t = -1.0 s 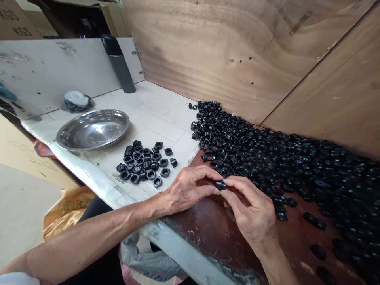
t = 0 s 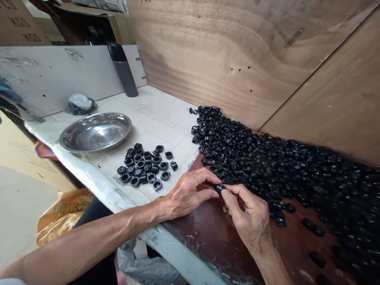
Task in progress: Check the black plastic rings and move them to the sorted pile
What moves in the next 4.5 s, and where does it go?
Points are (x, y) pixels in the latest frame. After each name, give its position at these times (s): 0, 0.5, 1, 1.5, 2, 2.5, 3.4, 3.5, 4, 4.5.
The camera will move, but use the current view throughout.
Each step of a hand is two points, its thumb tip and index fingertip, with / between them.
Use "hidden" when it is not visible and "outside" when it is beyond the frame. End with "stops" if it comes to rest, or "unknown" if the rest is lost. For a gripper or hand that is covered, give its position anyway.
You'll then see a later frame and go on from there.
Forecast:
left hand: (219, 192)/(222, 183) (220, 193)/(223, 183) (220, 193)/(222, 182) (221, 193)/(222, 183) (222, 195)/(222, 184) (207, 196)/(215, 196) (210, 184)/(219, 173) (214, 191)/(220, 182) (215, 192)/(223, 185) (214, 190)/(222, 181)
right hand: (225, 190)/(222, 191) (224, 190)/(221, 196) (227, 189)/(223, 193) (226, 189)/(223, 190) (224, 191)/(223, 188) (232, 186)/(227, 196) (228, 195)/(227, 193) (237, 190)/(239, 188) (233, 188)/(230, 180) (231, 189)/(229, 185)

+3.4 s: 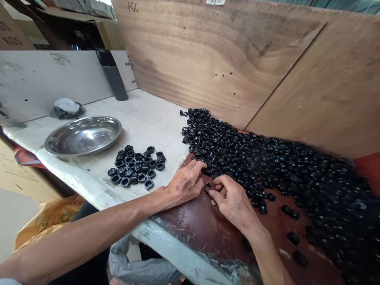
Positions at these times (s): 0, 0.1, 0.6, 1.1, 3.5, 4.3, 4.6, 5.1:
black plastic ring: (208, 188) (207, 189) (204, 184) (204, 181) hidden (211, 178) hidden hidden
left hand: (199, 180)/(207, 170) (203, 186)/(208, 177) (203, 188)/(210, 180) (203, 185)/(209, 176) unknown
right hand: (215, 189)/(215, 187) (224, 184)/(225, 182) (220, 182)/(217, 175) (218, 183)/(216, 180) unknown

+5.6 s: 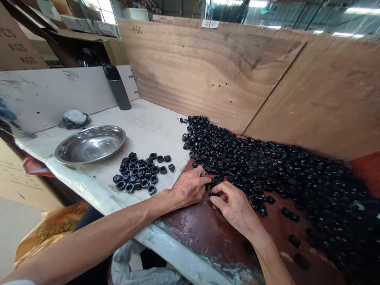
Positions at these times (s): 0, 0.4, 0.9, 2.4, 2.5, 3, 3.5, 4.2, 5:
black plastic ring: (215, 192) (217, 193) (213, 186) (210, 180) (211, 180) (212, 180) (214, 181) (212, 181) (210, 180)
left hand: (203, 184)/(211, 183) (205, 191)/(210, 186) (206, 188)/(211, 188) (210, 185)/(213, 178) (211, 186)/(212, 179) (213, 187)/(212, 178) (210, 189)/(216, 182) (212, 186)/(214, 179) (211, 185)/(213, 178)
right hand: (216, 195)/(214, 195) (218, 193)/(216, 192) (216, 186)/(213, 181) (217, 185)/(220, 186) (217, 185)/(220, 187) (217, 185)/(215, 177) (216, 184)/(216, 176) (216, 186)/(218, 197) (217, 184)/(215, 185)

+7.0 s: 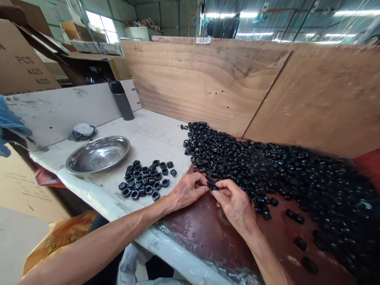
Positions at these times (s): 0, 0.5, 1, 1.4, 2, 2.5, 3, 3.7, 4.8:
black plastic ring: (213, 188) (213, 184) (213, 185) (213, 188) (213, 185) (212, 184) (211, 185) (196, 197) hidden
left hand: (206, 187)/(206, 186) (215, 188)/(215, 182) (215, 187)/(216, 182) (214, 190)/(216, 185) (214, 186)/(216, 182) (213, 186)/(215, 182) (213, 190)/(214, 185) (198, 202)/(199, 196) (182, 206)/(188, 207)
right hand: (216, 190)/(216, 187) (217, 187)/(218, 181) (218, 188)/(217, 186) (217, 187)/(216, 193) (219, 188)/(217, 194) (217, 189)/(216, 185) (214, 188)/(213, 187) (201, 199)/(199, 200) (207, 192)/(208, 199)

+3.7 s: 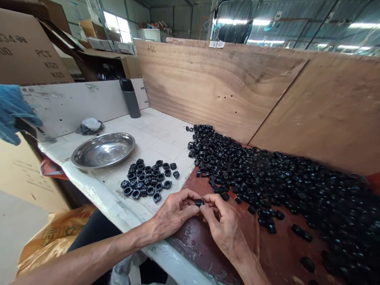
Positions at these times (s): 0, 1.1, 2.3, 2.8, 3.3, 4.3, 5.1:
left hand: (201, 208)/(202, 202) (184, 210)/(190, 213) (207, 196)/(209, 186) (209, 201)/(208, 189) (208, 199)/(208, 191) (211, 199)/(209, 192) (212, 201)/(210, 191)
right hand: (204, 205)/(202, 206) (210, 198)/(211, 206) (217, 195)/(217, 191) (216, 197)/(212, 190) (213, 196)/(214, 191) (214, 198)/(214, 192) (214, 198)/(212, 195)

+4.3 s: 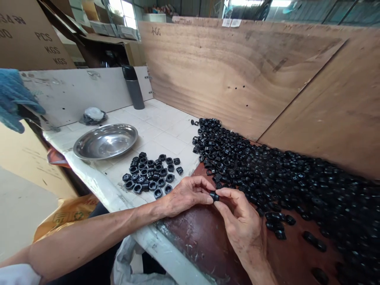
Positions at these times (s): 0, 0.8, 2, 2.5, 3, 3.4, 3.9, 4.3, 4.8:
left hand: (217, 201)/(215, 192) (218, 202)/(216, 190) (215, 201)/(217, 194) (217, 198)/(217, 191) (217, 198)/(217, 191) (216, 199)/(218, 193) (215, 198)/(218, 193) (202, 201)/(210, 202) (206, 181)/(213, 183)
right hand: (220, 199)/(220, 192) (221, 199)/(218, 195) (220, 200)/(217, 199) (222, 198)/(218, 192) (220, 196)/(218, 196) (219, 196)/(217, 200) (217, 195)/(217, 198) (223, 197)/(224, 205) (231, 196)/(230, 194)

